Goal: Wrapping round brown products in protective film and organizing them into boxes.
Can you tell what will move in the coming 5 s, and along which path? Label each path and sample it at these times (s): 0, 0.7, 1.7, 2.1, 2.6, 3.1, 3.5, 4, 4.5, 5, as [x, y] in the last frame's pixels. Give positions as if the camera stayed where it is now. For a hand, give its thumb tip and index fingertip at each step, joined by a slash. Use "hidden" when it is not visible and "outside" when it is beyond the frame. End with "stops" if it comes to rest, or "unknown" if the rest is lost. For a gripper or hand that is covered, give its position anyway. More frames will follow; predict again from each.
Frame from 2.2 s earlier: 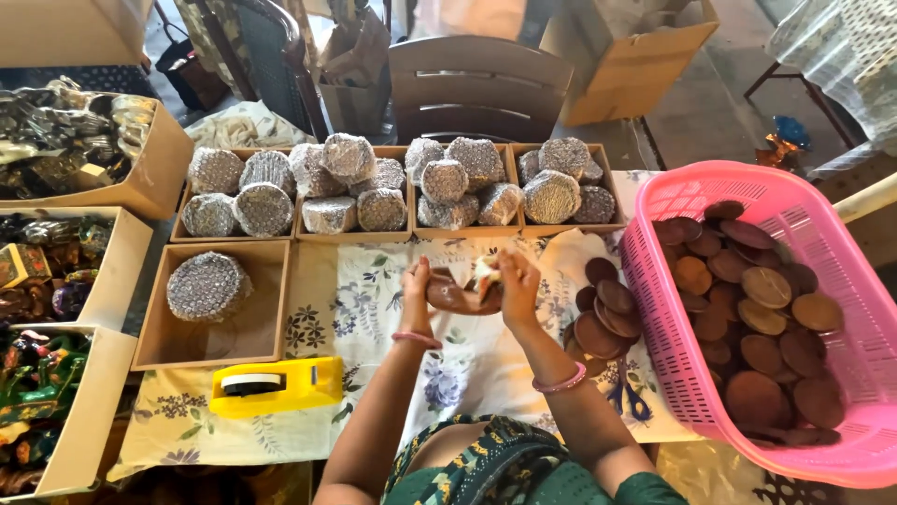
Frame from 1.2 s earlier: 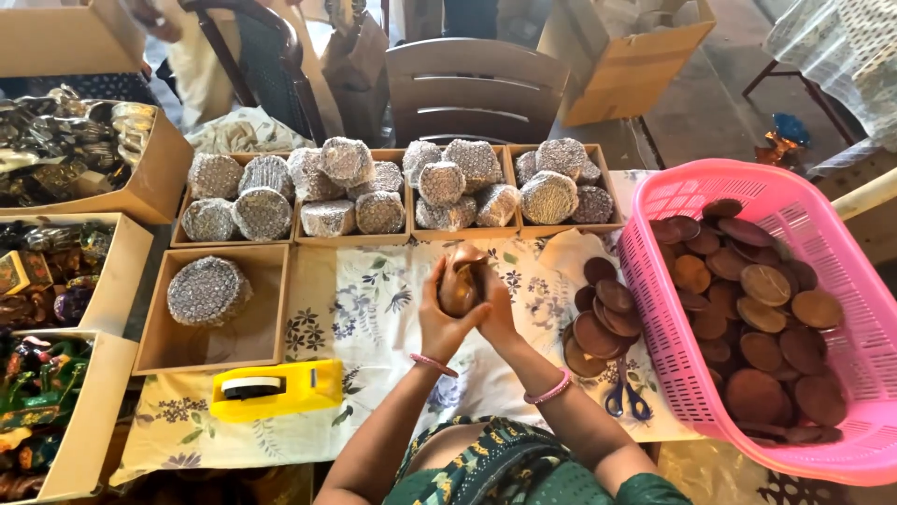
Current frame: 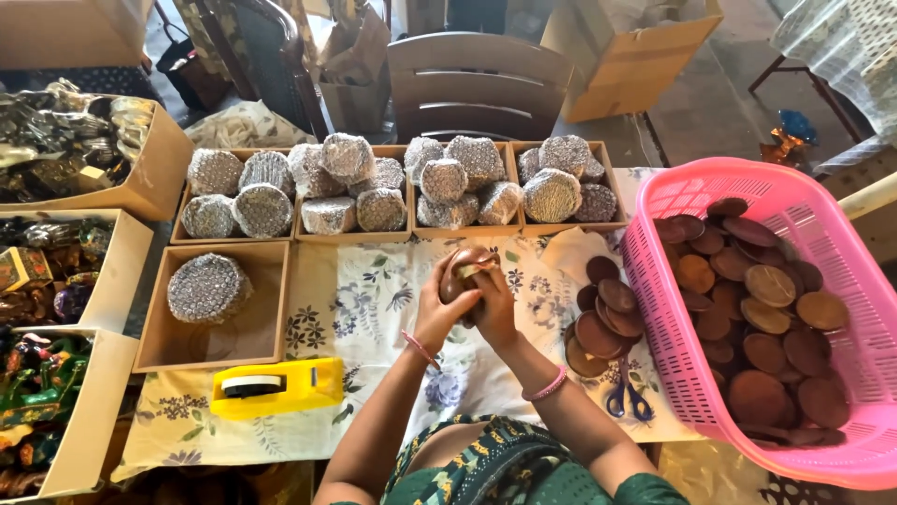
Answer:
left hand: [478, 293]/[460, 253] [480, 290]/[467, 254] [475, 282]/[465, 264] [475, 278]/[461, 264] [474, 282]/[466, 251] [486, 298]/[462, 258] [492, 302]/[467, 263] [484, 291]/[463, 264] [477, 281]/[474, 268] [488, 296]/[463, 262]
right hand: [463, 287]/[465, 271] [467, 282]/[469, 269] [479, 287]/[479, 273] [474, 289]/[480, 267] [470, 282]/[464, 270] [472, 281]/[474, 264] [478, 279]/[482, 255] [477, 283]/[476, 267] [474, 292]/[475, 279] [473, 286]/[475, 266]

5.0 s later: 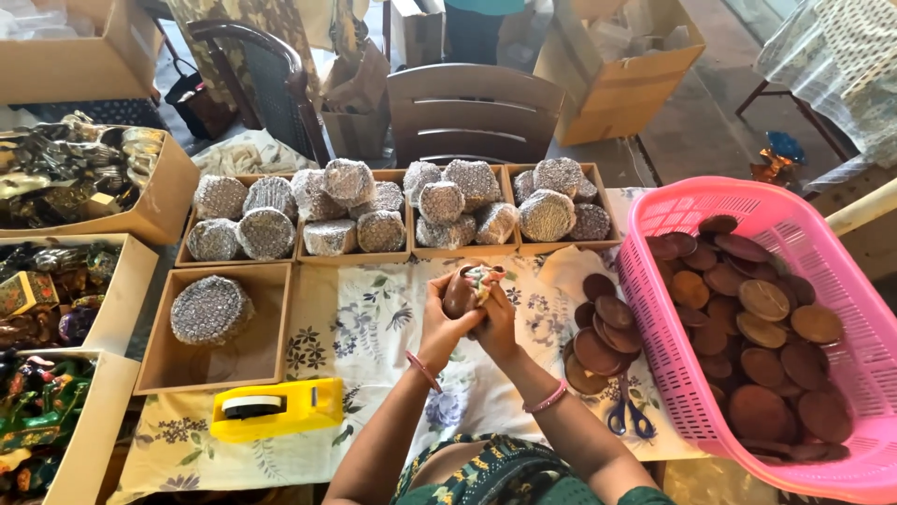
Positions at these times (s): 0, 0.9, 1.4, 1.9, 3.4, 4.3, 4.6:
round wooden coaster holder: [464, 296] [460, 284] [462, 292] [464, 291] [460, 328] [477, 318] [466, 302]
small patterned wiping cloth: [482, 279] [489, 276] [480, 282] [490, 280] [451, 281] [486, 268] [492, 267]
left hand: [481, 311]/[457, 277] [471, 301]/[462, 265] [477, 313]/[459, 260] [470, 308]/[470, 270] [453, 314]/[451, 305] [481, 323]/[479, 294] [475, 317]/[466, 282]
right hand: [467, 301]/[469, 281] [455, 313]/[459, 294] [462, 314]/[464, 289] [469, 309]/[467, 294] [463, 307]/[452, 298] [491, 286]/[486, 269] [479, 280]/[489, 264]

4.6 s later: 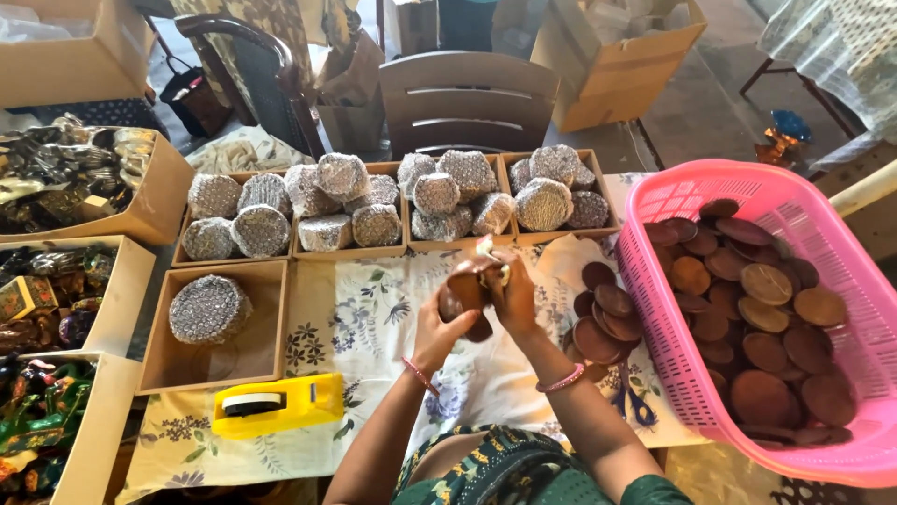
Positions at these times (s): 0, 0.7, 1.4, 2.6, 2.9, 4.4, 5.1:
round wooden coaster holder: [467, 297] [409, 304] [382, 313] stops
small patterned wiping cloth: [492, 262] [617, 295] [595, 311] [450, 298] [439, 289] stops
brown wooden coaster: [594, 339] [594, 339] [596, 334] [448, 315] [440, 312] [432, 312] [430, 298]
left hand: [475, 313]/[466, 278] [402, 287]/[383, 283] [456, 311]/[446, 299] [432, 287]/[457, 281] [427, 288]/[452, 274] [414, 290]/[438, 269] [400, 283]/[447, 278]
right hand: [479, 275]/[490, 259] [607, 297]/[614, 285] [575, 338]/[586, 318] [445, 290]/[449, 278] [429, 309]/[432, 273] [431, 290]/[435, 251] [437, 318]/[433, 289]

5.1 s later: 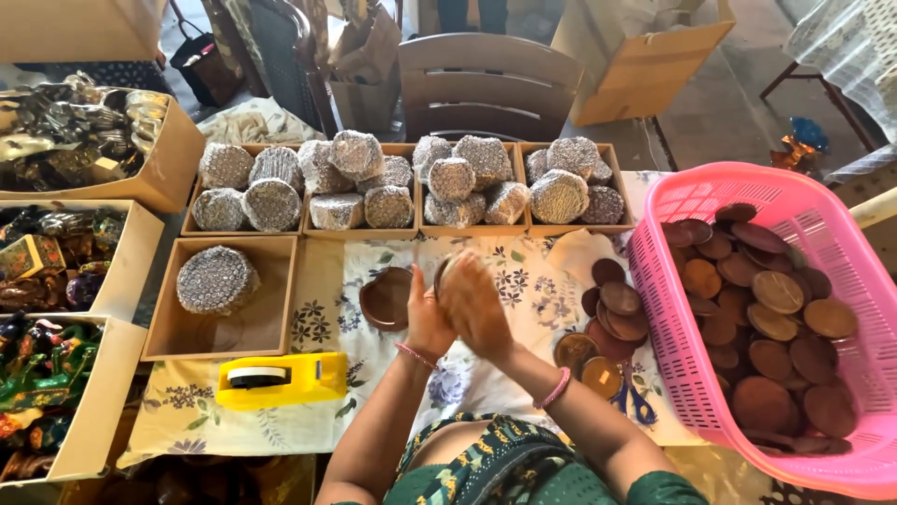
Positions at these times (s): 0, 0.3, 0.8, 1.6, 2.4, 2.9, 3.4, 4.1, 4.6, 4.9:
small patterned wiping cloth: [457, 274] [463, 276] [453, 275] [475, 300] [552, 322] [612, 313] [572, 337] [454, 311] [460, 285] [467, 280]
brown wooden coaster: [447, 283] [454, 288] [440, 282] [431, 276] [396, 292] [401, 290] [395, 299] stops
tan-brown wooden coaster: [576, 352] [576, 352] [576, 352] [576, 352] [576, 352] [576, 352] [574, 354] [484, 289] [454, 301] [463, 309]
left hand: [416, 267]/[464, 265] [438, 272]/[468, 265] [428, 268]/[446, 261] [422, 271]/[424, 257] [418, 308]/[390, 282] [427, 309]/[404, 280] [457, 313]/[453, 285] [442, 286]/[475, 271] [414, 281]/[466, 264] [437, 282]/[480, 270]
right hand: [453, 305]/[451, 275] [462, 302]/[464, 273] [468, 285]/[465, 273] [482, 317]/[471, 315] [554, 330]/[551, 324] [608, 318]/[620, 304] [572, 375]/[573, 321] [448, 339]/[450, 303] [456, 317]/[463, 277] [479, 301]/[484, 270]

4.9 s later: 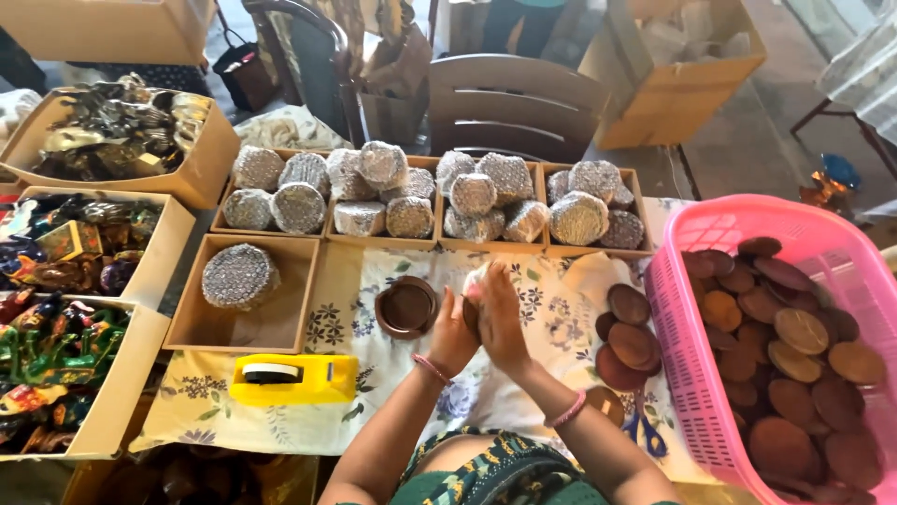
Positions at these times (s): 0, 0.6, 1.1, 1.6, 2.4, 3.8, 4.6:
small patterned wiping cloth: [476, 285] [510, 294] [461, 295] [465, 293] [483, 270] [471, 289] [487, 275]
left hand: [447, 286]/[490, 276] [465, 303]/[483, 298] [438, 285]/[479, 278] [446, 289]/[473, 278] [459, 284]/[488, 276] [446, 287]/[471, 273] [458, 286]/[488, 285]
right hand: [487, 306]/[494, 276] [498, 288]/[506, 301] [456, 329]/[453, 289] [462, 324]/[454, 311] [473, 292]/[475, 263] [450, 330]/[452, 284] [479, 270]/[479, 263]

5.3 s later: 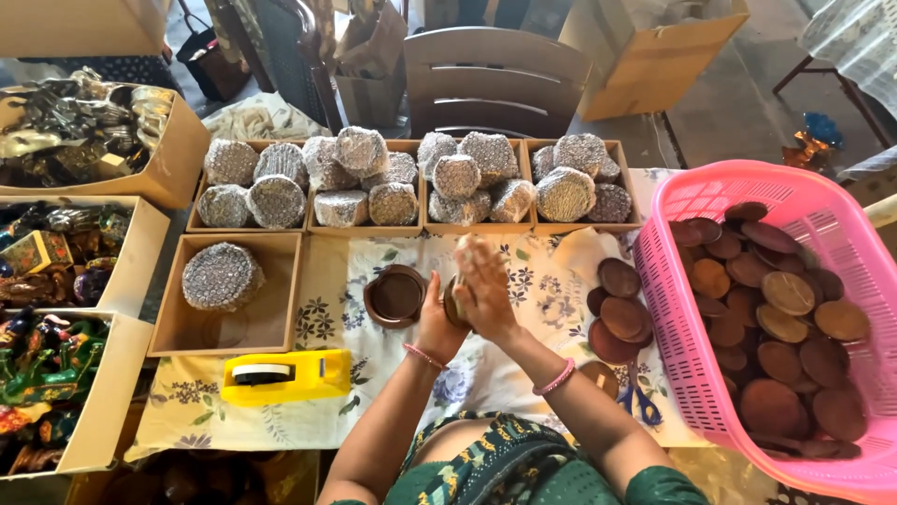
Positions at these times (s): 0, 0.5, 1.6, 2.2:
small patterned wiping cloth: [472, 260] [489, 260] [482, 279] [465, 277]
right hand: [454, 289]/[455, 253] [484, 253]/[479, 255] [475, 265]/[479, 263] [458, 289]/[463, 251]

